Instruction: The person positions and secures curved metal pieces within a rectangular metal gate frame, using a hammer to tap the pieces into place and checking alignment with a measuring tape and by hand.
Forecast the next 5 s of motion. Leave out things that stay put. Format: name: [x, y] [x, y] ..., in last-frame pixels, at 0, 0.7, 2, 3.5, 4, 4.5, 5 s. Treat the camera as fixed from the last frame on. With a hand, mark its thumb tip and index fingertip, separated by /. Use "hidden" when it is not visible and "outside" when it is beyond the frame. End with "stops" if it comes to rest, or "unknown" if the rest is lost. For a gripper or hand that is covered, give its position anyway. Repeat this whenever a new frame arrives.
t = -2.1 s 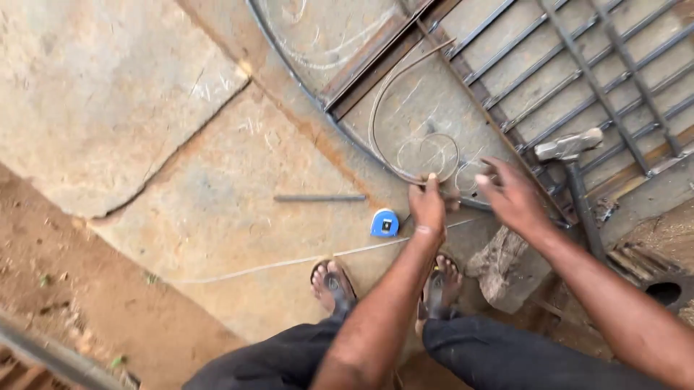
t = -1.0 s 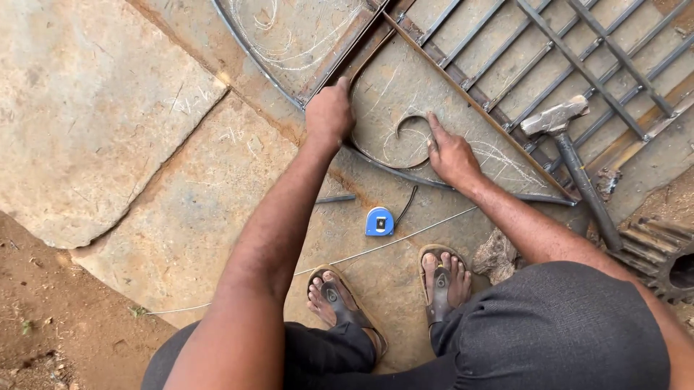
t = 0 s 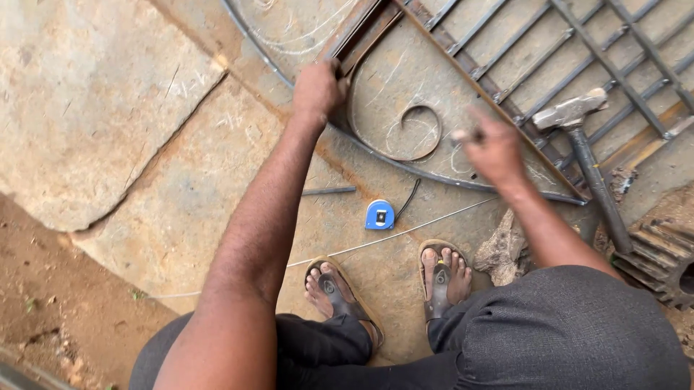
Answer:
curled metal scroll strip: [369, 135] [367, 139] [368, 138] [377, 142] [230, 176] [228, 196] [214, 198]
small sledgehammer: [587, 158] [585, 143] [585, 145] [574, 158] [542, 137] [233, 156] [198, 174]
left hand: [345, 80]/[339, 73] [311, 34]/[311, 36] [359, 89]/[346, 57] [356, 80]/[350, 73] [187, 155]/[188, 148] [181, 180]/[172, 185] [168, 177]/[168, 180]
right hand: [460, 134]/[467, 105] [587, 179]/[608, 160] [581, 178]/[611, 150] [573, 197]/[588, 173] [550, 171]/[556, 170] [283, 170]/[270, 133] [240, 184]/[228, 159]

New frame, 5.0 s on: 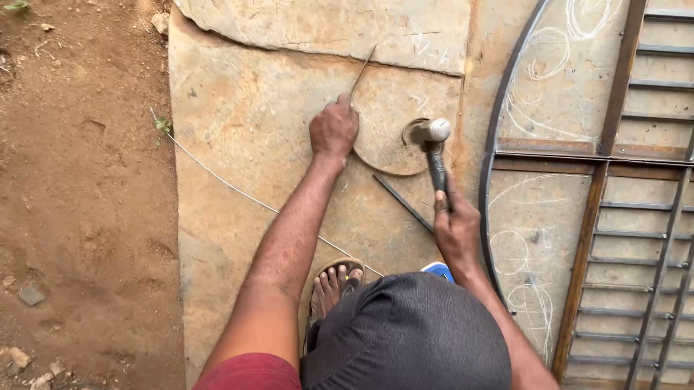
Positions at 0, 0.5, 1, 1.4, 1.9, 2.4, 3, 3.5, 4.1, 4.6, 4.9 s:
curled metal scroll strip: [369, 163] [374, 154] [388, 166] [398, 181] [414, 78] [385, 87] [385, 86] [406, 87] [615, 31] [591, 38] [582, 46]
small sledgehammer: [436, 165] [431, 161] [495, 186] [541, 199] [533, 193] [501, 189] [483, 102] [505, 158] outside outside [688, 159]
left hand: [352, 106]/[345, 104] [359, 100]/[352, 100] [375, 151]/[376, 131] [389, 179]/[388, 171] [393, 71]/[386, 83] [352, 119]/[350, 105] [352, 123]/[351, 104] [371, 114]/[374, 99] [565, 85]/[576, 50] [571, 124]/[566, 123] [562, 123]/[563, 127]
right hand: [440, 199]/[449, 172] [433, 194]/[446, 169] [490, 208]/[503, 189] [537, 218]/[544, 200] [529, 213]/[537, 197] [495, 213]/[511, 192] [484, 139]/[494, 110] [499, 194]/[519, 166] outside outside [667, 183]/outside

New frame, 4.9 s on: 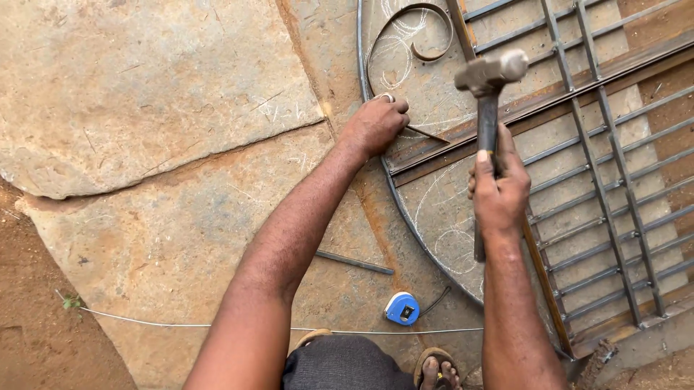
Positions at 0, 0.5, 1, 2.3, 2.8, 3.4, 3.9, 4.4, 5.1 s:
curled metal scroll strip: [372, 54] [368, 48] [368, 47] [369, 41] [368, 43] [367, 39] [369, 45] [354, 41] [378, 10]
small sledgehammer: [487, 125] [479, 56] [462, 11] [496, 158] [485, 121] [502, 135] [511, 141] [516, 143] [487, 142]
left hand: [396, 124]/[400, 125] [393, 125]/[396, 128] [391, 126]/[392, 129] [407, 127]/[405, 127] [387, 119]/[387, 123] [386, 118]/[390, 114] [385, 117]/[388, 116] [396, 124]/[382, 78] [399, 127]/[372, 31]
right hand: [481, 154]/[503, 122] [475, 82]/[497, 46] [488, 39]/outside [483, 184]/[504, 156] [471, 164]/[497, 131] [482, 174]/[508, 143] [489, 180]/[513, 150] [497, 182]/[520, 155] [474, 179]/[494, 150]

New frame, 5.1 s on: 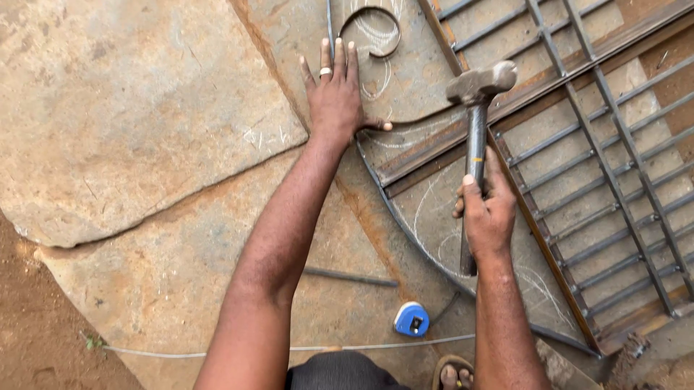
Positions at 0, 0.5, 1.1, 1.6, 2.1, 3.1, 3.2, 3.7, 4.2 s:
curled metal scroll strip: [349, 24] [339, 26] [338, 18] [336, 18] [343, 40] [339, 61] [342, 65] [345, 74] [345, 66]
small sledgehammer: [476, 139] [449, 120] [448, 10] [471, 33] [446, 135] [450, 155] [449, 157] [390, 123] [494, 170]
left hand: [388, 133]/[348, 45] [389, 130]/[343, 45] [388, 134]/[343, 41] [385, 131]/[340, 39] [390, 139]/[357, 80] [372, 126]/[368, 129] [366, 128]/[363, 123] [377, 156]/[374, 130] [388, 124]/[391, 117]
right hand: [466, 178]/[485, 146] [444, 166]/[465, 129] [450, 49]/[464, 3] [464, 94]/[487, 47] [446, 168]/[458, 135] [447, 190]/[462, 158] [445, 193]/[462, 159] [398, 160]/[403, 125] [482, 204]/[505, 172]

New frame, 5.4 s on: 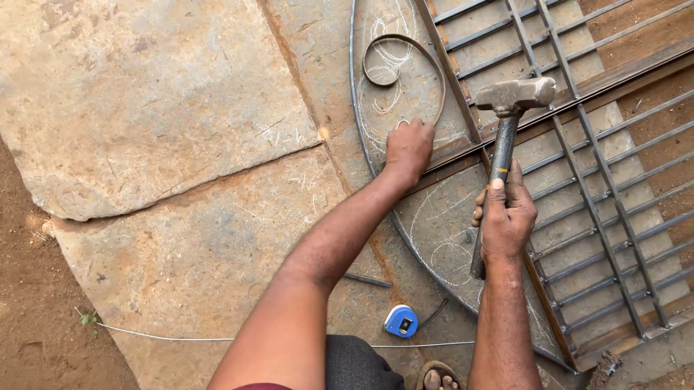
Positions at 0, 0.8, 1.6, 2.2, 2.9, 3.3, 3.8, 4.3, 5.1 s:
curled metal scroll strip: [436, 67] [432, 66] [423, 67] [427, 72] [427, 73] [425, 62] [423, 67] [420, 66] [416, 66]
small sledgehammer: [503, 149] [459, 136] [474, 108] [474, 110] [478, 112] [473, 105] [459, 55] [479, 32] [476, 161]
left hand: [424, 136]/[426, 134] [407, 151]/[409, 152] [401, 152]/[398, 155] [364, 109]/[363, 87] [362, 81]/[362, 89] [364, 92]/[368, 92] [364, 103]/[369, 100] [367, 100]/[369, 98] [351, 94]/[351, 90]
right hand: [494, 177]/[506, 156] [467, 155]/[491, 133] [463, 147]/[486, 117] [461, 150]/[485, 121] [465, 150]/[491, 121] [461, 148]/[485, 120] [438, 101]/[466, 69] [463, 72]/[493, 37] [462, 185]/[482, 166]

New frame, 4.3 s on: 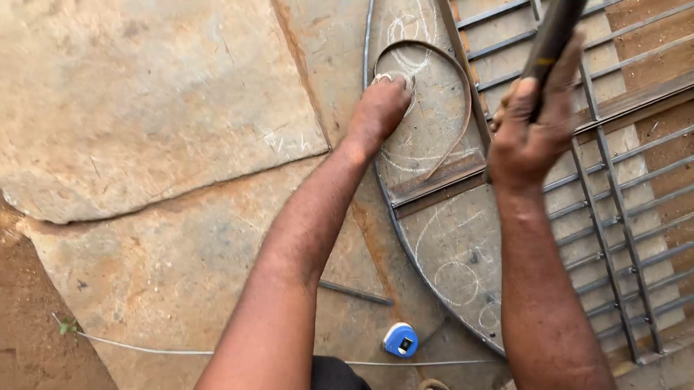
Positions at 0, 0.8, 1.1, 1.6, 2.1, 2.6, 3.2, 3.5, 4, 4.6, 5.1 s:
curled metal scroll strip: [458, 65] [457, 67] [457, 68] [462, 70] [461, 71] [457, 68] [459, 67] [420, 89] [245, 241] [240, 246] [222, 285]
small sledgehammer: [551, 43] [517, 177] [518, 175] [515, 174] [509, 176] [507, 174] [493, 191] [493, 211] [501, 259] outside outside
left hand: [397, 98]/[398, 96] [383, 93]/[383, 88] [375, 93]/[377, 100] [378, 95]/[383, 102] [396, 110]/[390, 88] [393, 106]/[378, 33] [395, 111]/[379, 37] [368, 132]/[319, 84] [243, 310]/[174, 313] [237, 334]/[223, 316] [191, 363]/[188, 364]
right hand: [525, 87]/[567, 51] [501, 202]/[522, 181] [503, 199]/[523, 178] [501, 200]/[521, 179] [497, 203]/[517, 182] [495, 203]/[514, 181] [477, 216]/[500, 196] [477, 234]/[499, 215] [487, 282]/[507, 258] [560, 317]/[550, 315] outside

